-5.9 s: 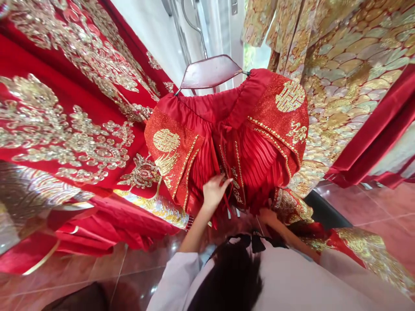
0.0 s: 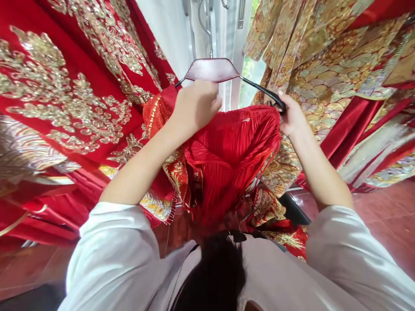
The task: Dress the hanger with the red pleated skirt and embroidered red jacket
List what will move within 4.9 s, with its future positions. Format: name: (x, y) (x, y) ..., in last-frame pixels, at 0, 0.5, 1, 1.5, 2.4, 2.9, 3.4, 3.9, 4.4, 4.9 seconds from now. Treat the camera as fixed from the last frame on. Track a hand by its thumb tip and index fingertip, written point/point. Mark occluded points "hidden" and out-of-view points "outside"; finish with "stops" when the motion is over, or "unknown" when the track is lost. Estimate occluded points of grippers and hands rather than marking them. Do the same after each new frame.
red pleated skirt with gold embroidery: (217, 151) (223, 153) (227, 135) (214, 143) (211, 143) (217, 144) (216, 143) stops
left hand: (218, 99)/(218, 106) (255, 86)/(248, 87) (250, 78)/(244, 74) (193, 68)/(199, 56) (190, 63)/(173, 79) (162, 93)/(161, 109) (168, 87)/(173, 98) (173, 73)/(181, 96) (179, 99)/(168, 105) (182, 98)/(167, 106)
right hand: (279, 90)/(266, 105) (277, 104)/(274, 105) (279, 56)/(269, 43) (237, 117)/(237, 110) unknown

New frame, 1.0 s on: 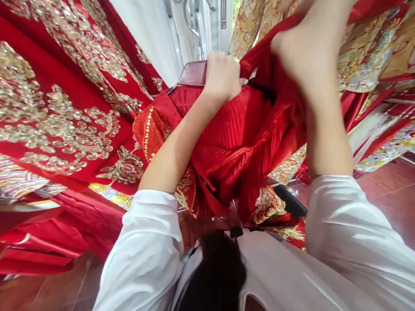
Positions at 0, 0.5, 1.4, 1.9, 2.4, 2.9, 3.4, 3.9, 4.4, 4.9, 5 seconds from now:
red pleated skirt with gold embroidery: (224, 138) (210, 147) (208, 148) (214, 148) (213, 147) (210, 148) (211, 145) (210, 146) (210, 146) (205, 147) (202, 147)
left hand: (242, 79)/(234, 75) (182, 72)/(187, 59) (179, 68)/(162, 85) (152, 100)/(151, 116) (157, 93)/(163, 104) (161, 78)/(171, 101) (170, 105)/(159, 112) (173, 105)/(157, 113) (169, 104)/(157, 108) (164, 103)/(157, 96) (167, 103)/(159, 100)
right hand: (270, 57)/(259, 43) (231, 119)/(231, 111) unknown

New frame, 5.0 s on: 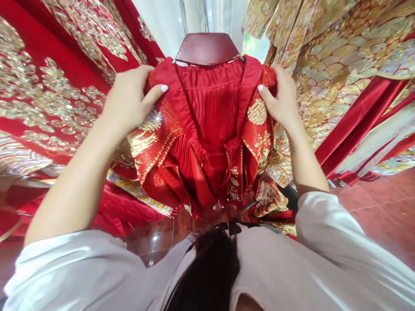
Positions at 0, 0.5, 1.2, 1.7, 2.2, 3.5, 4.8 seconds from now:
red pleated skirt with gold embroidery: (205, 136) (208, 138) (214, 135) (215, 134) (216, 137) (215, 133) hidden
left hand: (167, 84)/(160, 82) (163, 65)/(165, 93) (167, 77)/(165, 89) (167, 77)/(164, 90) (164, 76)/(161, 92) (176, 117)/(159, 103) (248, 53)/(240, 53)
right hand: (262, 88)/(268, 72) (270, 82)/(277, 70) (287, 87)/(295, 93) unknown

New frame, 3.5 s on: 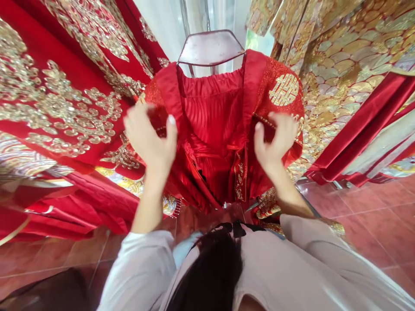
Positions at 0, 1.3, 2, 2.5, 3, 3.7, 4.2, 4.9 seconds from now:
red pleated skirt with gold embroidery: (217, 134) hidden (210, 134) (210, 137) (210, 139) (213, 142) (216, 141) (214, 144)
dark hanger with metal hook: (211, 48) (205, 50) (202, 50) (204, 51) (204, 49) (207, 49) (211, 50) (211, 50)
left hand: (176, 117)/(160, 104) (250, 51)/(243, 51) (255, 46)/(239, 50) (255, 48)/(240, 53) (256, 79)/(257, 54) (265, 67)/(270, 61) (167, 76)/(166, 73) (159, 73)/(164, 93)

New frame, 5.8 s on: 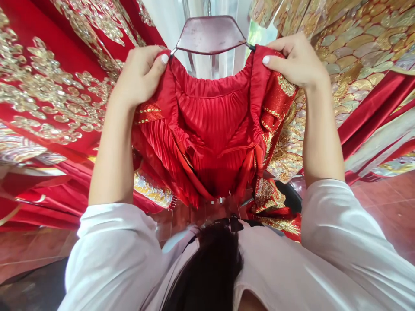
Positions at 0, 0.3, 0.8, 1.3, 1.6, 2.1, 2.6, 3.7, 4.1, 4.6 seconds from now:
red pleated skirt with gold embroidery: (211, 130) (214, 127) (213, 119) (215, 119) (216, 117) (217, 117) stops
left hand: (169, 55)/(167, 74) (185, 128)/(166, 121) (203, 164)/(202, 167) (214, 168)/(211, 172) (222, 163)/(217, 162) (217, 186)/(220, 184) (217, 187)/(220, 184) (215, 163)/(216, 167) (211, 170)/(213, 170) (209, 160)/(212, 162)
right hand: (261, 58)/(263, 62) (279, 114)/(280, 121) (208, 155)/(214, 161) (234, 160)/(242, 165) (232, 159)/(235, 166) (221, 185)/(220, 187) (219, 185)/(218, 189) (212, 150)/(209, 156) (205, 157)/(209, 165) (221, 163)/(223, 165)

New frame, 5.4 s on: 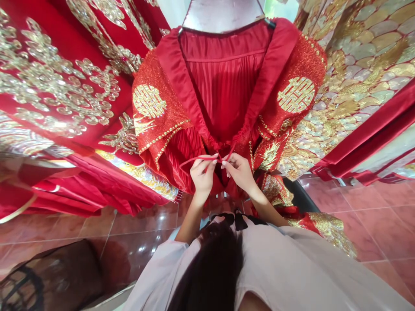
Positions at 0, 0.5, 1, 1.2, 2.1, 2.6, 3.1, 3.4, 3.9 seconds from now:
red pleated skirt with gold embroidery: (224, 112) (225, 111) (224, 108) (224, 111) (226, 122) (225, 121) (226, 121) (225, 121) (222, 123)
left hand: (217, 160)/(219, 159) (218, 156)/(209, 155) (203, 160)/(198, 157) (226, 153)/(228, 160) (213, 112)/(200, 99) (229, 126)/(224, 128) (233, 125)/(237, 119) (231, 118)/(229, 126) (164, 50)/(148, 77)
right hand: (222, 162)/(222, 164) (222, 163)/(221, 164) (227, 162)/(227, 165) (230, 159)/(231, 162) (253, 96)/(250, 98) (241, 109)/(239, 116) (240, 114)/(245, 120) (233, 116)/(233, 109) (282, 55)/(281, 54)

